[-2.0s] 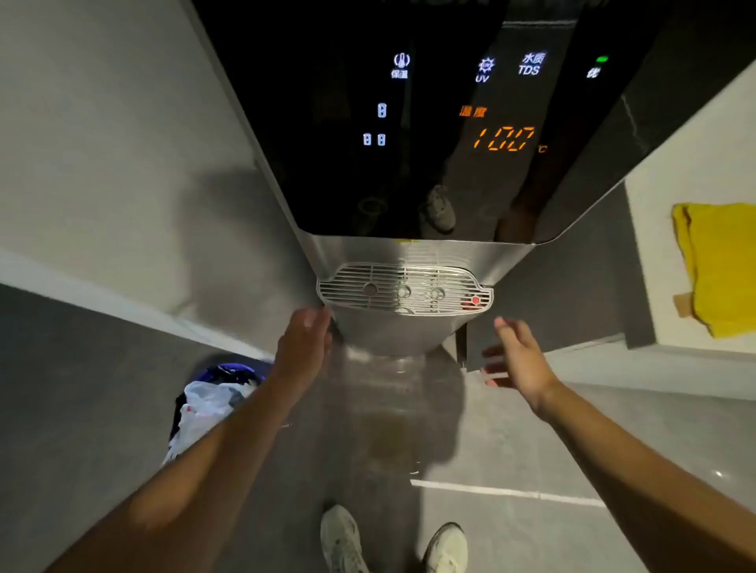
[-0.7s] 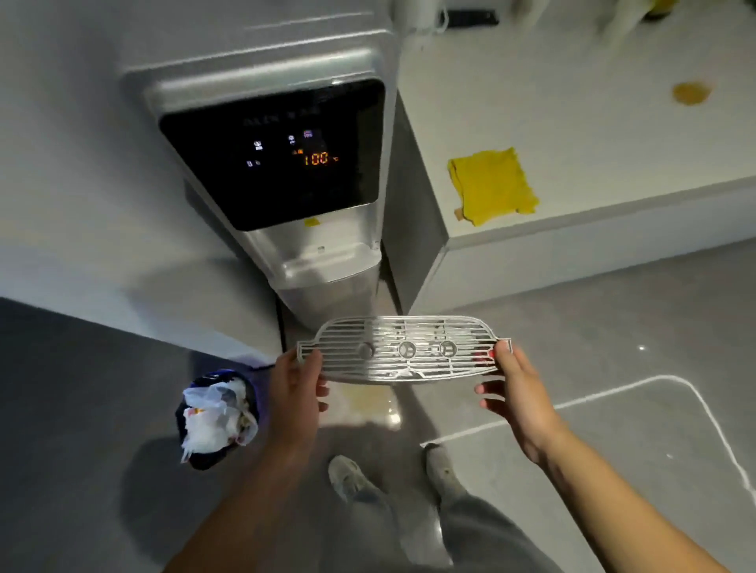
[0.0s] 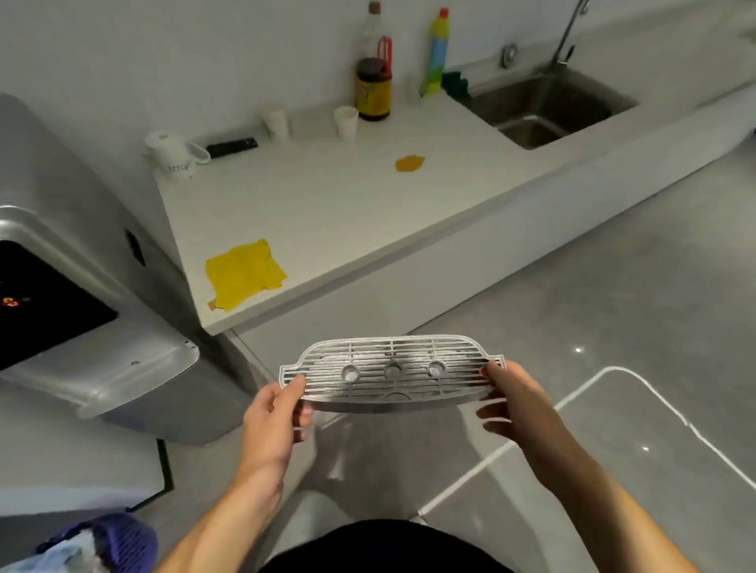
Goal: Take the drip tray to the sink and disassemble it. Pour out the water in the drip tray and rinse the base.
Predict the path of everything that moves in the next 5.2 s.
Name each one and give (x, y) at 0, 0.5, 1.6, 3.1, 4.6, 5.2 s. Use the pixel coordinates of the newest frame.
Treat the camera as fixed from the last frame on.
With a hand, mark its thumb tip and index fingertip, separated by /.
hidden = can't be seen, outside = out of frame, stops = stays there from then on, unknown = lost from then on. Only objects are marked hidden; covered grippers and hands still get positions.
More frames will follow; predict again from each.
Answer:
gray plastic drip tray base: (393, 384) (568, 281) (663, 120) (590, 74) (574, 80) (580, 76)
slotted grille cover with red float: (393, 371) (572, 270) (667, 111) (616, 32) (610, 57) (633, 51)
left hand: (304, 377)/(304, 388) (491, 260)/(485, 273) (603, 116)/(602, 125) (564, 69)/(564, 79) (548, 76)/(548, 85) (556, 70)/(556, 79)
right hand: (490, 365)/(475, 376) (657, 292)/(639, 297) (722, 121)/(710, 125) (620, 39)/(610, 44) (612, 67)/(621, 70) (612, 53)/(611, 65)

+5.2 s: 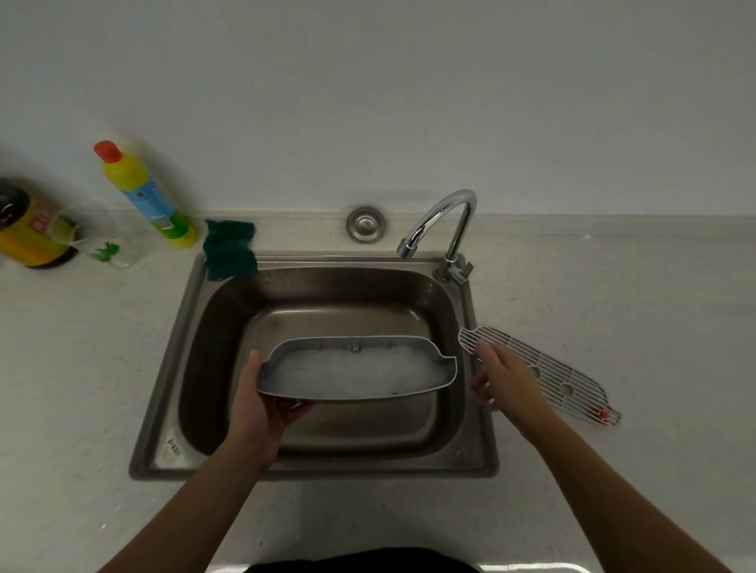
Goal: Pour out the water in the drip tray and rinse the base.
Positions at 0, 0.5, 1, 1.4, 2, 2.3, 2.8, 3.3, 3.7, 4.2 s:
gray plastic drip tray base: (357, 369) (311, 343) (280, 312) (282, 307) (324, 324) (349, 309) (368, 304) (407, 309) (352, 315) (363, 311)
left hand: (262, 354)/(289, 356) (234, 314)/(244, 318) (266, 303)/(249, 285) (282, 320)/(261, 284) (232, 313)/(251, 322) (262, 298)/(278, 305) (280, 293)/(302, 298) (330, 299)/(340, 314) (268, 278)/(275, 298) (285, 328)/(296, 325)
right hand: (478, 345)/(470, 364) (462, 358)/(454, 383) (443, 376)/(441, 387) (437, 379)/(435, 386) (459, 269)/(469, 265) (458, 271)/(461, 266) (455, 273)/(442, 311) (482, 280)/(471, 317) (431, 322)/(420, 338) (430, 279)/(424, 281)

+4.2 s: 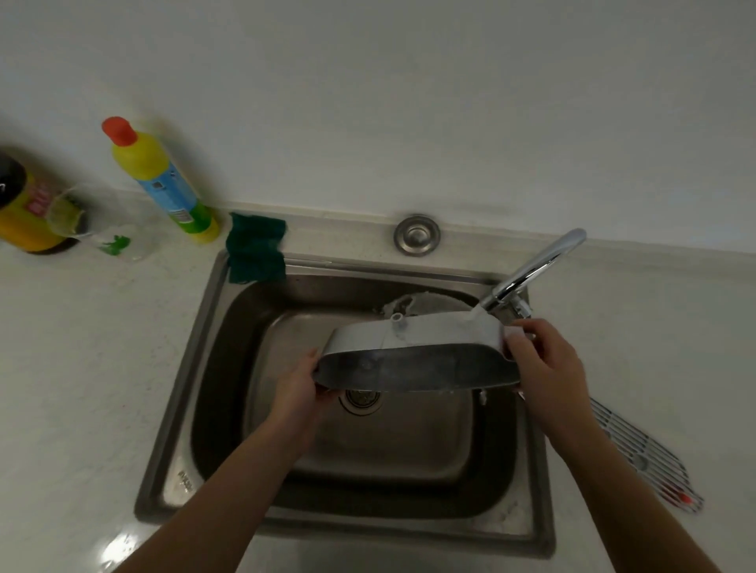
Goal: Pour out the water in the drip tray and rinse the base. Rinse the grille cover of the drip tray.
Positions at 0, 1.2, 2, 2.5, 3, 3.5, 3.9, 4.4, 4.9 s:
gray plastic drip tray base: (417, 353) (428, 361) (419, 358) (377, 338) (367, 333) (347, 375) (309, 373) (173, 345) (91, 354)
slotted grille cover with red float: (626, 447) (626, 447) (626, 447) (626, 447) (626, 447) (626, 447) (595, 458) (525, 551) (316, 515)
left hand: (319, 357)/(331, 354) (321, 361)/(335, 351) (340, 363)/(330, 331) (339, 321)/(324, 295) (363, 382)/(367, 305) (343, 420)/(343, 350) (251, 386)/(235, 373) (81, 407)/(114, 392) (42, 415)/(60, 422)
right hand: (510, 331)/(500, 332) (543, 343)/(532, 341) (470, 389)/(495, 330) (464, 402)/(474, 363) (496, 346)/(494, 325) (518, 317)/(525, 304) (512, 404)/(509, 366) (444, 379)/(461, 371) (445, 420)/(444, 415)

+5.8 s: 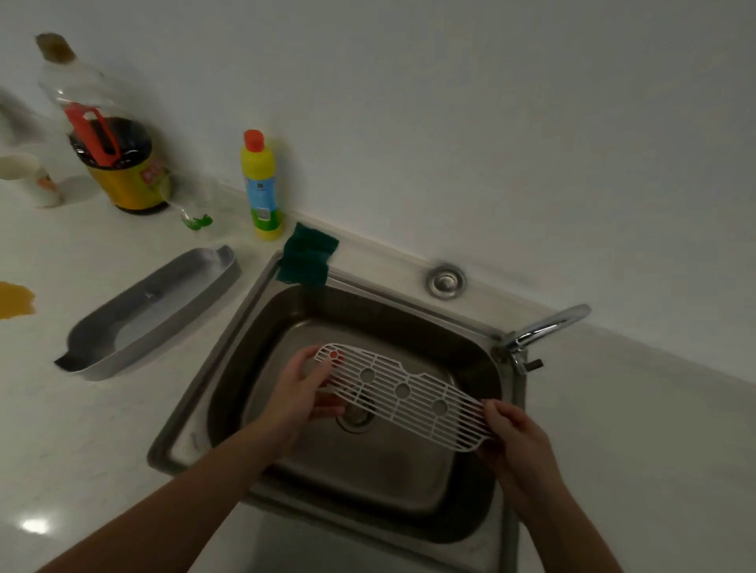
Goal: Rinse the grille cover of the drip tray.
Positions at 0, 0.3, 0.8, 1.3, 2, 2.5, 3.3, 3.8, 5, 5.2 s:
slotted grille cover with red float: (403, 396) (442, 342) (433, 321) (462, 320) (468, 328) (407, 312) (487, 352) (504, 380) (472, 325) (482, 337)
left hand: (330, 361)/(332, 351) (351, 344)/(354, 329) (347, 335)/(348, 320) (364, 332)/(366, 315) (366, 343)/(366, 328) (307, 345)/(310, 342) (405, 347)/(406, 331) (445, 363)/(445, 365) (373, 349)/(383, 339) (383, 344)/(393, 341)
right hand: (488, 412)/(478, 409) (509, 374)/(537, 358) (525, 362)/(534, 360) (517, 381)/(494, 409) (517, 414)/(521, 395) (467, 359)/(459, 361) (550, 442)/(551, 424) (518, 486)/(511, 478) (520, 391)/(511, 389) (520, 410)/(508, 410)

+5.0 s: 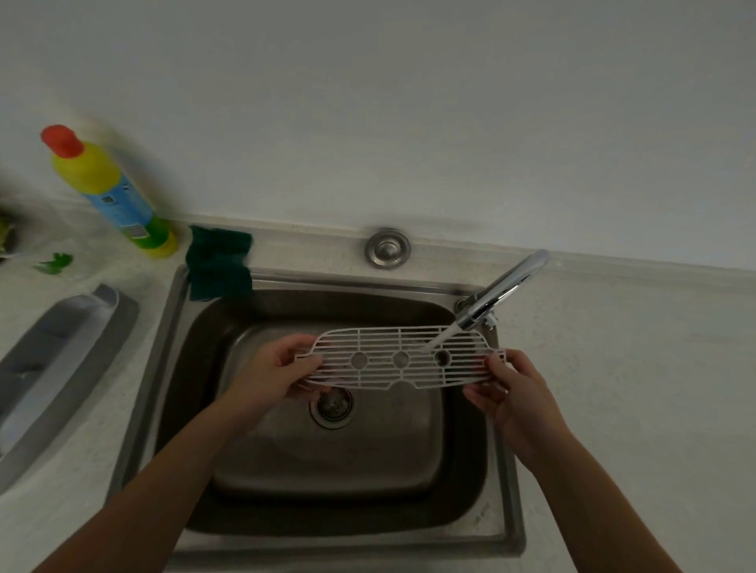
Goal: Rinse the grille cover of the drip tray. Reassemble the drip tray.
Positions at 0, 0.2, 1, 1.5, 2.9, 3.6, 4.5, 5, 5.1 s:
gray plastic drip tray base: (57, 376) (57, 376) (57, 376) (57, 376) (57, 376) outside (182, 554) outside outside
slotted grille cover with red float: (400, 358) (409, 366) (398, 336) (333, 361) (299, 472) (268, 421) (302, 442) (314, 474) (318, 471)
left hand: (319, 358)/(328, 343) (327, 352)/(338, 345) (321, 357)/(332, 354) (241, 370)/(253, 363) (179, 504)/(201, 496) (11, 488)/outside (115, 528)/(90, 464) (172, 553)/(150, 486) (166, 560)/(139, 491)
right hand: (490, 358)/(480, 357) (494, 377)/(482, 379) (545, 362)/(529, 355) (485, 315)/(490, 306) (376, 499)/(388, 407) (298, 488)/(336, 393) (373, 523)/(384, 397) (386, 559)/(389, 415) (387, 553)/(390, 408)

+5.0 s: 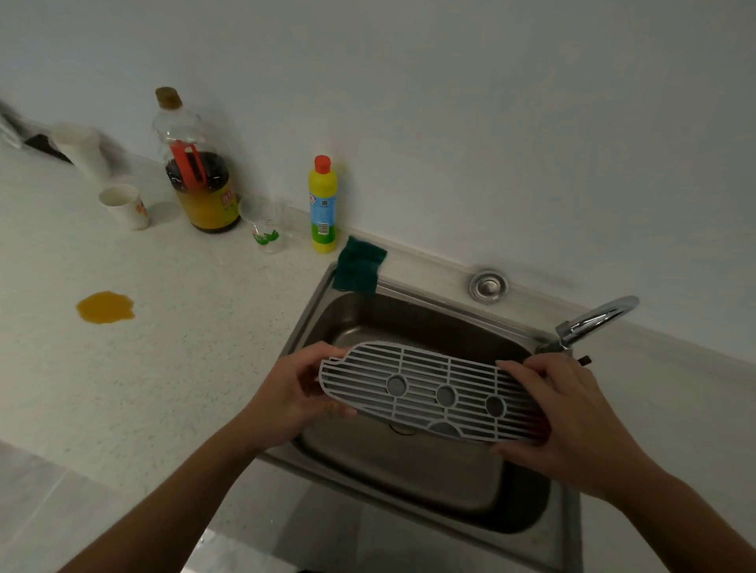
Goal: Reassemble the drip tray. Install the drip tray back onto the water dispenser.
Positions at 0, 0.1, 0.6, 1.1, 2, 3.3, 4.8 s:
gray plastic drip tray base: (442, 401) (445, 399) (447, 404) (450, 398) (458, 395) (434, 397) outside
slotted grille cover with red float: (444, 392) (447, 391) (450, 395) (453, 387) (459, 384) (442, 390) outside
left hand: (355, 402)/(360, 350) (354, 402)/(357, 349) (355, 406)/(357, 353) (364, 407)/(367, 353) (370, 402)/(375, 347) (349, 386)/(356, 354) outside
right hand: (495, 454)/(503, 370) (496, 450)/(504, 365) (490, 452)/(502, 357) (434, 394)/(452, 414) (446, 388)/(455, 397) (527, 401)/(512, 412) outside

